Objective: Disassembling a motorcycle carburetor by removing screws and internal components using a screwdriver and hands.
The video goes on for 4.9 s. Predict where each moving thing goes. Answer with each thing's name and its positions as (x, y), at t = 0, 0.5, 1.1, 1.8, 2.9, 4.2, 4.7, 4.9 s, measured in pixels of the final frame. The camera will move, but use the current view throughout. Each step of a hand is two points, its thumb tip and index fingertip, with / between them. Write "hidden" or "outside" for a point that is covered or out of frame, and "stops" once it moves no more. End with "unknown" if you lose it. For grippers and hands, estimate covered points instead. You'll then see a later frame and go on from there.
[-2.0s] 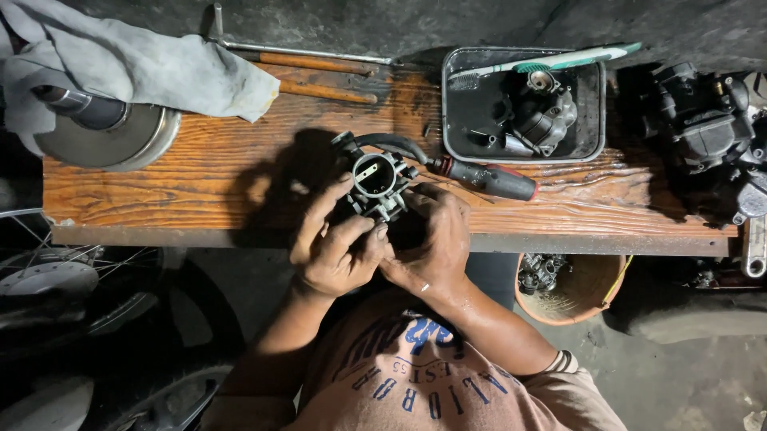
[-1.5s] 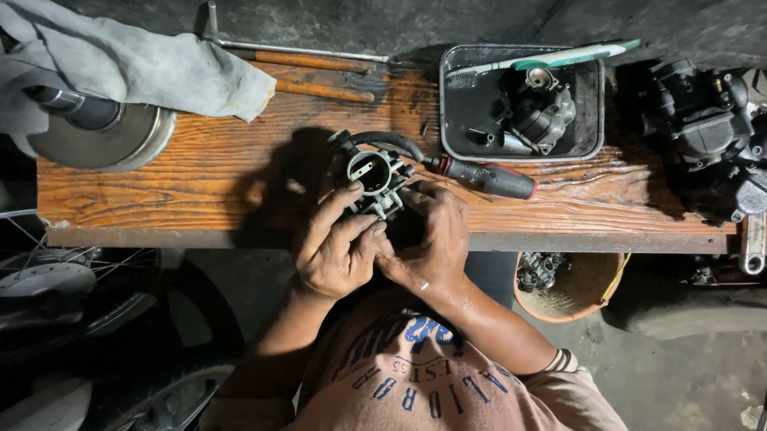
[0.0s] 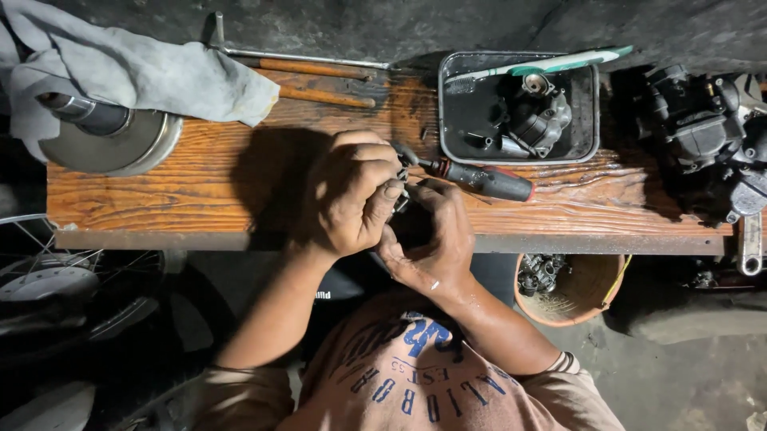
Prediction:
silver carburetor body with black hose: (381, 186) (372, 177) (375, 165) (377, 170) (369, 172) stops
brown plastic carburetor float: hidden hidden (411, 198) (453, 146) (373, 107) stops
left hand: (399, 185)/(399, 179) (363, 158)/(371, 159) (363, 151)/(371, 153) (363, 149)/(372, 151) (354, 159)/(366, 153) stops
right hand: (381, 223)/(413, 189) (385, 213)/(405, 173) (396, 223)/(428, 171) (437, 170)/(486, 125) (436, 165)/(435, 123) (450, 153)/(423, 150) (460, 157)/(447, 159) (425, 146)/(433, 132)

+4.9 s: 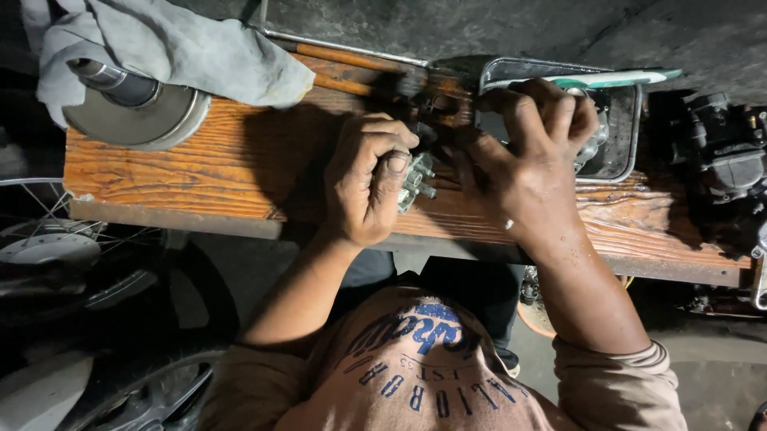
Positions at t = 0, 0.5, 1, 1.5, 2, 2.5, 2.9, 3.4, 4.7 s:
left hand: (395, 160)/(408, 155) (392, 161)/(398, 162) (404, 168)/(400, 170) (400, 165)/(407, 160) (395, 163)/(404, 162) (392, 162)/(403, 159) (389, 162)/(403, 157) (410, 174)/(407, 161) (431, 183)/(412, 144)
right hand: (460, 151)/(470, 138) (430, 164)/(425, 147) (431, 174)/(430, 163) (479, 163)/(491, 140) (454, 166)/(476, 149) (451, 147)/(454, 145) (479, 166)/(490, 152) (438, 206)/(439, 190) (512, 215)/(525, 205)

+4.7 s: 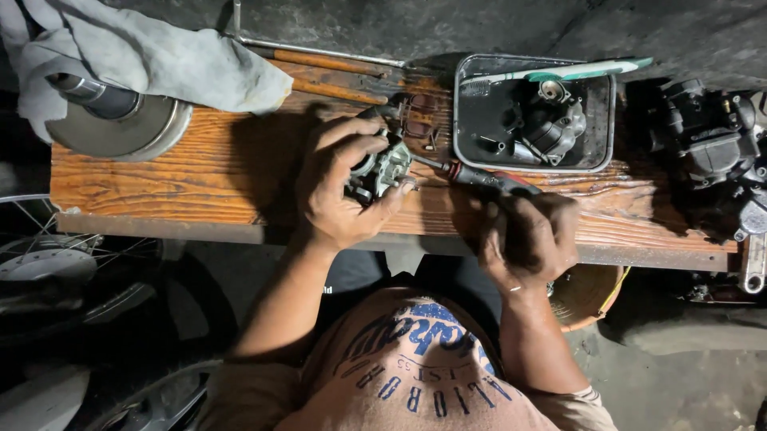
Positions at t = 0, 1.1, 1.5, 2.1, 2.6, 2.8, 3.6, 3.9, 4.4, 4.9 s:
left hand: (407, 180)/(385, 143) (400, 186)/(376, 152) (401, 187)/(376, 151) (398, 189)/(373, 153) (403, 192)/(385, 161) stops
right hand: (492, 209)/(505, 199) (413, 189)/(417, 194) (414, 194)/(414, 189) (404, 197)/(417, 188) (417, 195)/(421, 198) (419, 191)/(425, 197) (417, 193)/(425, 191) (417, 190)/(420, 195) (415, 193)/(420, 191) (428, 192)/(430, 191)

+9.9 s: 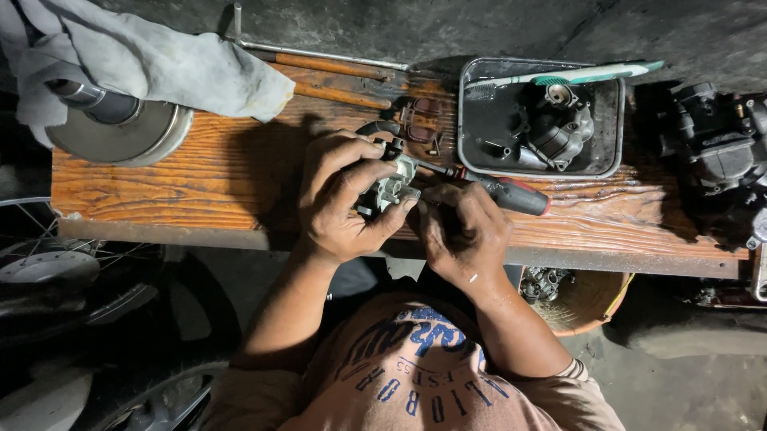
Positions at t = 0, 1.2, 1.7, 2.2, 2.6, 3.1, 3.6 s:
silver carburetor body with black hose: (387, 182) (384, 181) (377, 180) (368, 182) (377, 183) (381, 182) (387, 187)
left hand: (411, 195)/(393, 167) (406, 191)/(389, 162) (395, 196)/(375, 159) (376, 194)/(358, 153) (391, 199)/(370, 161) (403, 197)/(387, 165) (409, 201)/(397, 172)
right hand: (429, 203)/(429, 198) (433, 203)/(432, 197) (435, 201)/(436, 198) (433, 203)/(436, 200) (433, 213)/(435, 212) (434, 217)/(433, 219) (432, 213)/(431, 213)

